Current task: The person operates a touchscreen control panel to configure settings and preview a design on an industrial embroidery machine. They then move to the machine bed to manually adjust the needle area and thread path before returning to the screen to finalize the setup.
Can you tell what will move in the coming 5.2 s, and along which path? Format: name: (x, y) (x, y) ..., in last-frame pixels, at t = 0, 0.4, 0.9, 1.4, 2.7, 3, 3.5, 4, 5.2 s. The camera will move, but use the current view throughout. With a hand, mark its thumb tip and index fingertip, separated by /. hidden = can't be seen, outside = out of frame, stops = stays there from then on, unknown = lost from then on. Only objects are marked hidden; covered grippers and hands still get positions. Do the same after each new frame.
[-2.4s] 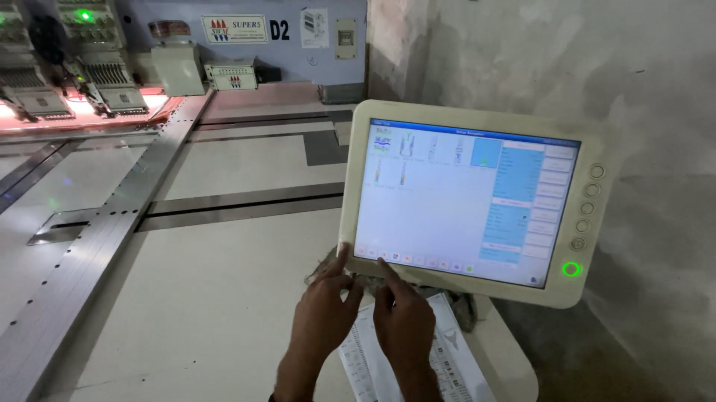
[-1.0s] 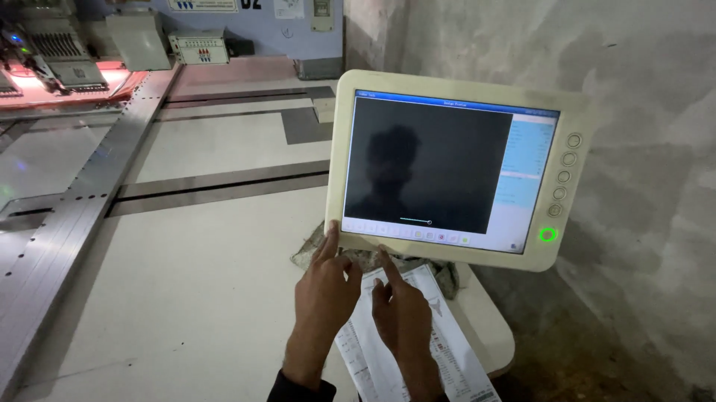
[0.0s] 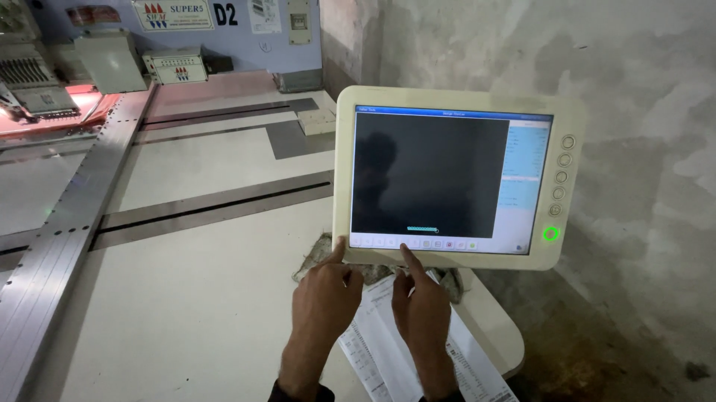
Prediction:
left hand: (357, 272)/(357, 288) (353, 274)/(351, 302) (355, 274)/(355, 284) (355, 271)/(352, 293) (355, 268)/(352, 255) (357, 268)/(355, 296) (356, 270)/(352, 299) (355, 267)/(349, 299) (360, 269)/(357, 298)
right hand: (401, 273)/(407, 244) (399, 272)/(407, 244) (397, 276)/(406, 245) (396, 277)/(407, 243) (400, 273)/(416, 240) (406, 274)/(421, 242) (485, 219)/(514, 184) (505, 207)/(526, 176) (415, 270)/(419, 247)

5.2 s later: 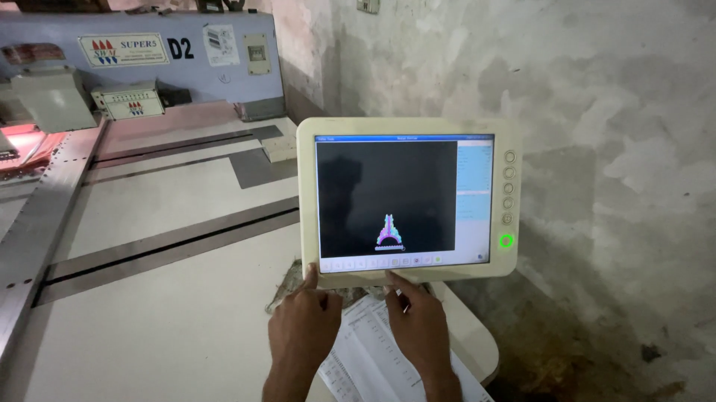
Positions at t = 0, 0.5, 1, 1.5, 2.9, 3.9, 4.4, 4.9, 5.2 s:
left hand: (333, 297)/(332, 328) (332, 298)/(333, 327) (330, 299)/(329, 329) (331, 299)/(330, 327) (330, 301)/(327, 331) (339, 302)/(333, 326) (341, 303)/(334, 313) (345, 304)/(338, 328) (346, 303)/(341, 329)
right hand: (388, 292)/(389, 269) (384, 295)/(384, 273) (382, 296)/(390, 264) (385, 297)/(395, 264) (387, 299)/(394, 269) (423, 298)/(430, 270) (446, 292)/(457, 264) (453, 301)/(460, 272) (452, 296)/(462, 268)

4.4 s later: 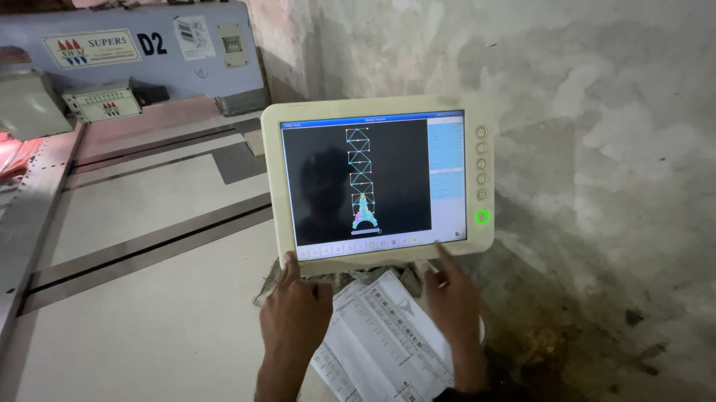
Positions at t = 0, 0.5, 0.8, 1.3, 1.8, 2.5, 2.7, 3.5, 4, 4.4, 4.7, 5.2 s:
left hand: (322, 286)/(316, 296) (326, 287)/(321, 310) (327, 286)/(324, 311) (328, 286)/(325, 306) (331, 287)/(327, 305) (289, 319)/(291, 351) (273, 336)/(275, 369) unknown
right hand: (427, 268)/(437, 240) (435, 276)/(441, 248) (433, 272)/(443, 244) (431, 273)/(444, 244) (419, 285)/(434, 252) (323, 283)/(324, 249) (321, 298)/(317, 276) outside unknown

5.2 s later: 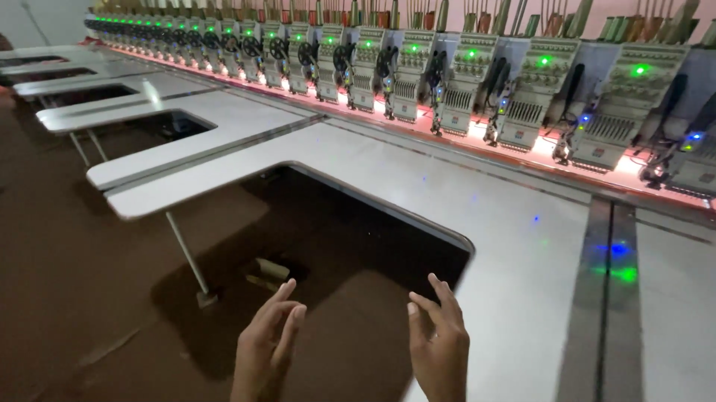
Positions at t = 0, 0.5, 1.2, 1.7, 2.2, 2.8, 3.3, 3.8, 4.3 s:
left hand: (299, 312)/(305, 314) (276, 212)/(288, 221) (336, 135)/(339, 139) (370, 109)/(373, 114) (402, 122)/(404, 118) (402, 151)/(403, 151) stops
right hand: (412, 309)/(408, 298) (359, 224)/(359, 219) (388, 149)/(389, 148) (409, 130)/(411, 128) (423, 120)/(434, 127) (431, 123)/(433, 127) (431, 122)/(434, 124) (427, 109)/(431, 120) (429, 108)/(429, 120)

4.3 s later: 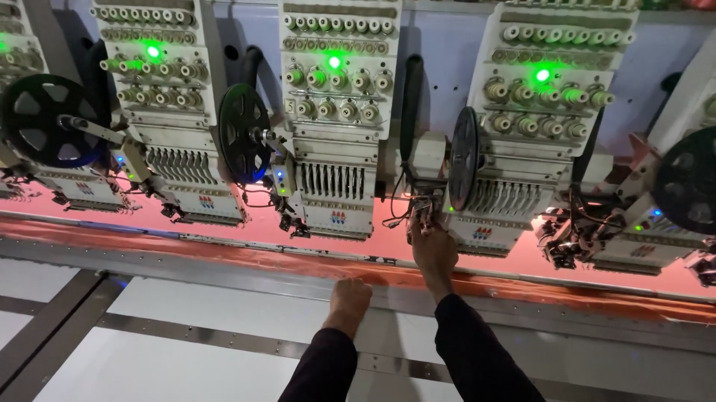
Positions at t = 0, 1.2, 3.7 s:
left hand: (359, 297)/(361, 297) (340, 306)/(335, 296) unknown
right hand: (413, 216)/(415, 239) (459, 334)/(467, 319) unknown

